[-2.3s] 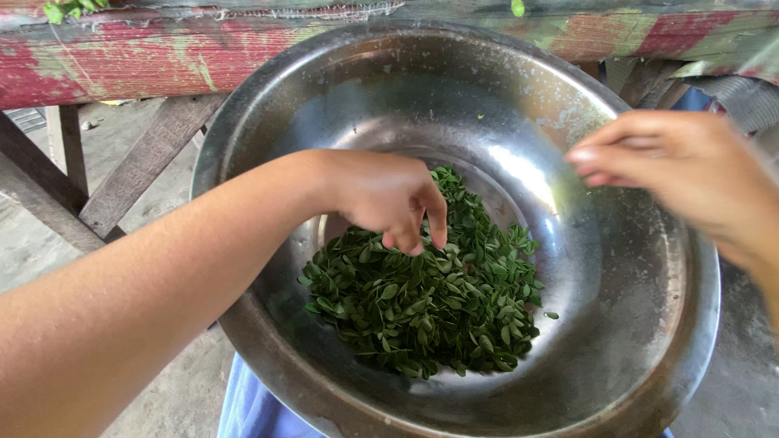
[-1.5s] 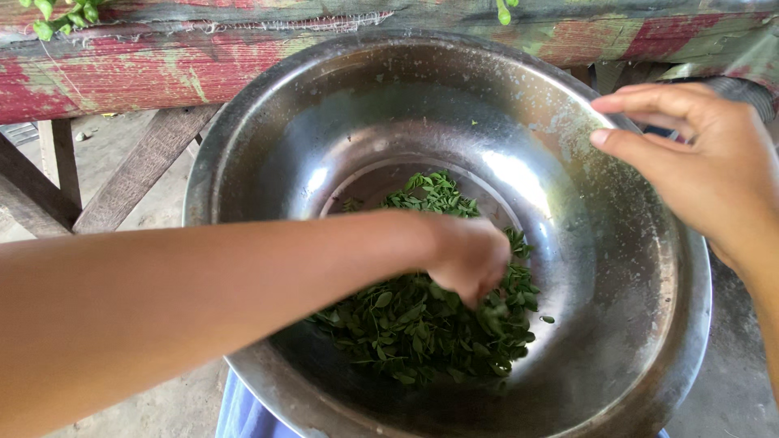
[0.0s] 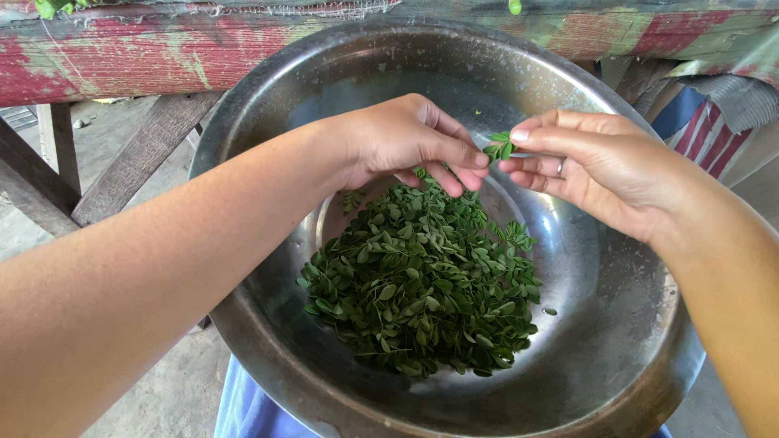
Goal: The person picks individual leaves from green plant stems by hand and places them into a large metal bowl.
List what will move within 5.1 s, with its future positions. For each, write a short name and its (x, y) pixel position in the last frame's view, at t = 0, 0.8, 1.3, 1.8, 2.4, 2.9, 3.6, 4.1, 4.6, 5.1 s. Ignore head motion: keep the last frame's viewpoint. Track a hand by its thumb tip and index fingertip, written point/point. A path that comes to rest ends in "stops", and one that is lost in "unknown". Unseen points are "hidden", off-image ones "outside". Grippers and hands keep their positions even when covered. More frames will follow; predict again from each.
small green leafy sprig: (499, 147) (467, 173) hidden hidden hidden hidden hidden hidden hidden hidden
thin green sprig with few leaflets: hidden hidden hidden hidden hidden (451, 217) (433, 194) (421, 190) hidden hidden
left hand: (484, 161)/(480, 170) (462, 170)/(459, 180) (451, 172)/(451, 184) (349, 237)/(358, 240) (388, 218)/(393, 216) (439, 208)/(438, 211) (425, 187)/(420, 198) (414, 188)/(409, 195) (351, 325)/(376, 324) (349, 319)/(344, 314)
right hand: (524, 132)/(513, 137) (515, 179)/(501, 172) (549, 143)/(545, 147) unknown

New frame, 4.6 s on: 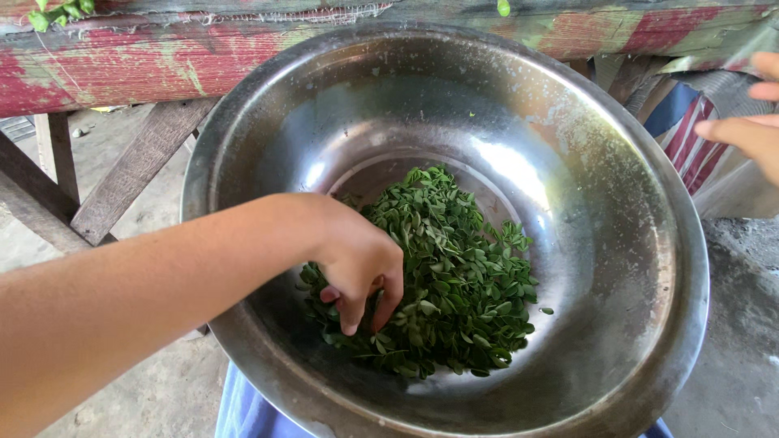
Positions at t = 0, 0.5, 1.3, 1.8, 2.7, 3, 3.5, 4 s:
sprig with pale round leaves: hidden hidden (422, 186) (417, 178) (420, 178) (435, 168) (455, 174) hidden
left hand: (345, 327)/(370, 325) (342, 321)/(338, 316) (412, 164)/(417, 170) (411, 153)/(417, 160) (435, 165)/(438, 164) (421, 156)/(423, 157) (438, 169)/(442, 165) (418, 141)/(414, 151)
right hand: (691, 124)/(720, 82) (428, 236)/(424, 220) (447, 198)/(440, 186) (438, 191)/(434, 181) (454, 172)/(442, 183) (467, 173)/(455, 183) (472, 173)/(465, 185) (490, 214)/(482, 213)

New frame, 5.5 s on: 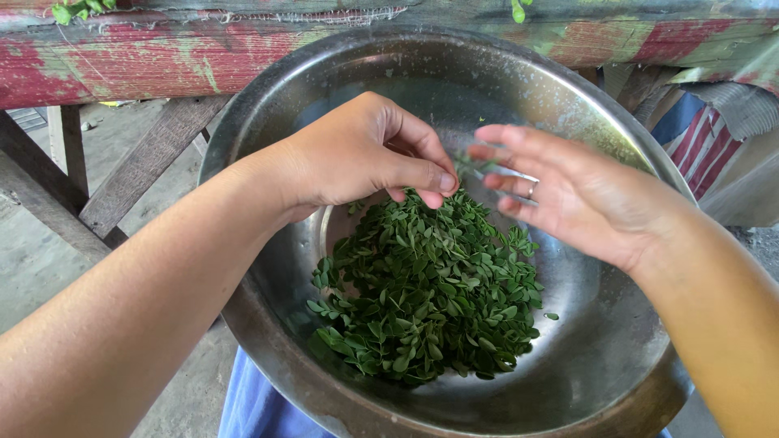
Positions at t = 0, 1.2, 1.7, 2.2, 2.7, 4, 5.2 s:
slender green leafy sprig: (465, 167) (527, 190) (492, 180) (514, 186) (469, 186) hidden hidden
left hand: (445, 183)/(450, 187) (432, 206)/(438, 210) (463, 174)/(463, 172) (442, 179)/(439, 172) (438, 168)/(430, 170) (430, 230)/(434, 229) (436, 221)/(430, 224)
right hand: (505, 138)/(478, 141) (520, 172)/(522, 190) (491, 171)/(491, 185) (510, 180)/(510, 190) (487, 184)/(479, 191) (713, 143)/(724, 122) (478, 269)/(474, 269)

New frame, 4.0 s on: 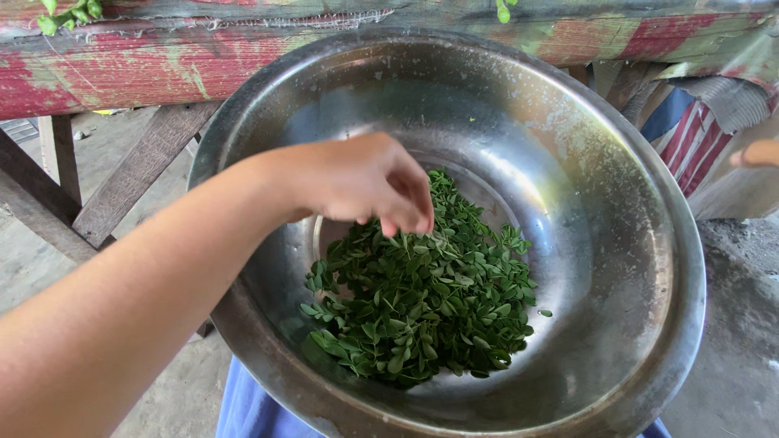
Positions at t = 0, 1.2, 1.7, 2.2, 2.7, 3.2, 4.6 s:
sprig with large oval leaves: hidden (406, 245) (406, 232) (408, 238) (411, 235) (447, 196) (446, 187)
left hand: (419, 230)/(423, 230) (425, 221)/(420, 225) (419, 206)/(415, 209) (424, 211)/(418, 214) (426, 209)/(422, 211) (461, 163)/(459, 165) (463, 173)/(465, 171)
right hand: (696, 137)/(706, 116) (469, 267)/(465, 268) (475, 262)/(473, 261) (466, 283)/(453, 275) (469, 261)/(475, 256) (709, 143)/(732, 114) (491, 181)/(479, 195)

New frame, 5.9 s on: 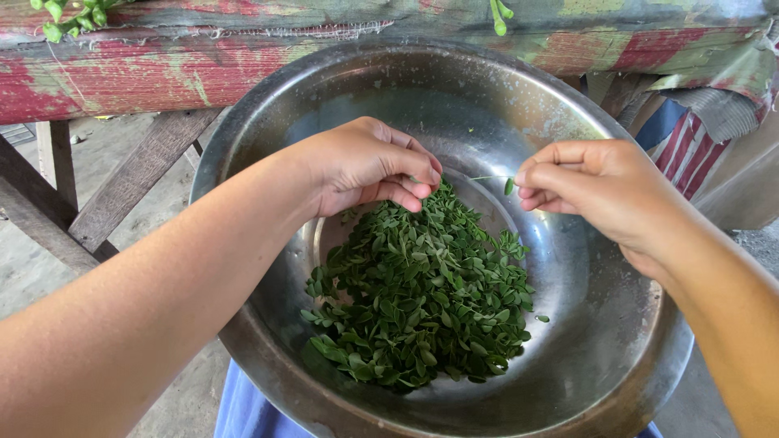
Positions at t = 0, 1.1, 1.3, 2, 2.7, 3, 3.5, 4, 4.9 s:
sprig with a row of dark green leaves: hidden hidden hidden hidden hidden hidden hidden (370, 177) (417, 185)
left hand: (438, 174)/(441, 173) (440, 207)/(434, 205) (427, 196)/(422, 193) (372, 263)/(394, 240) (367, 159)/(380, 162) (355, 157)/(367, 150) (336, 179)/(352, 179) (355, 169)/(352, 175) (393, 168)/(388, 175)
right hand: (523, 174)/(515, 184) (709, 147)/(715, 132) (564, 183)/(561, 159) (440, 293)/(436, 275) (458, 261)/(466, 250) (455, 291)/(463, 295) (424, 198)/(421, 182) (389, 181)/(390, 176) (406, 164)/(394, 167)

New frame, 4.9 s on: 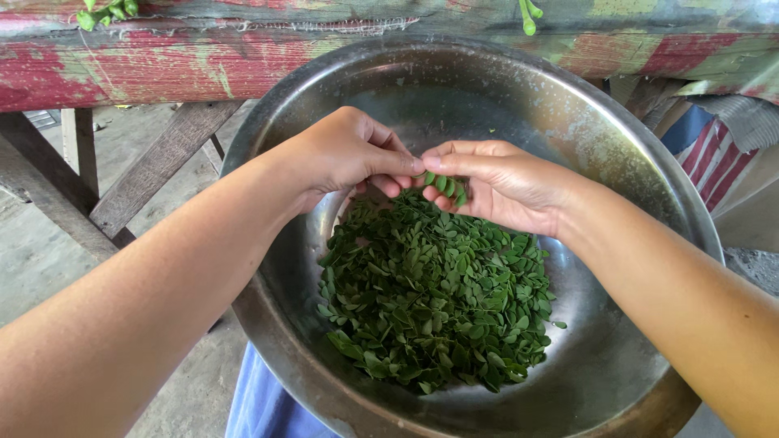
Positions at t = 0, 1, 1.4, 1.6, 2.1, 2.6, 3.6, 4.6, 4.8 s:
sprig with a row of dark green leaves: (443, 184) (423, 175) (424, 176) (480, 164) (708, 87) hidden hidden hidden hidden
sprig with tiny leaflets: hidden hidden hidden hidden hidden (443, 137) (643, 141) (554, 160) (551, 162)
left hand: (419, 165)/(413, 172) (407, 164)/(403, 172) (414, 169)/(413, 177) (390, 165)/(397, 168) (388, 184)/(396, 173) (445, 129)/(452, 128) (636, 116)/(632, 103) (523, 142)/(513, 153) (518, 142)/(504, 155)
right hand: (433, 162)/(420, 165) (474, 187)/(461, 187) (447, 174)/(442, 181) (486, 155)/(481, 162) (731, 77)/(721, 84) (727, 124)/(702, 128) (679, 114)/(645, 112) (566, 146)/(541, 139) (558, 149)/(540, 149)

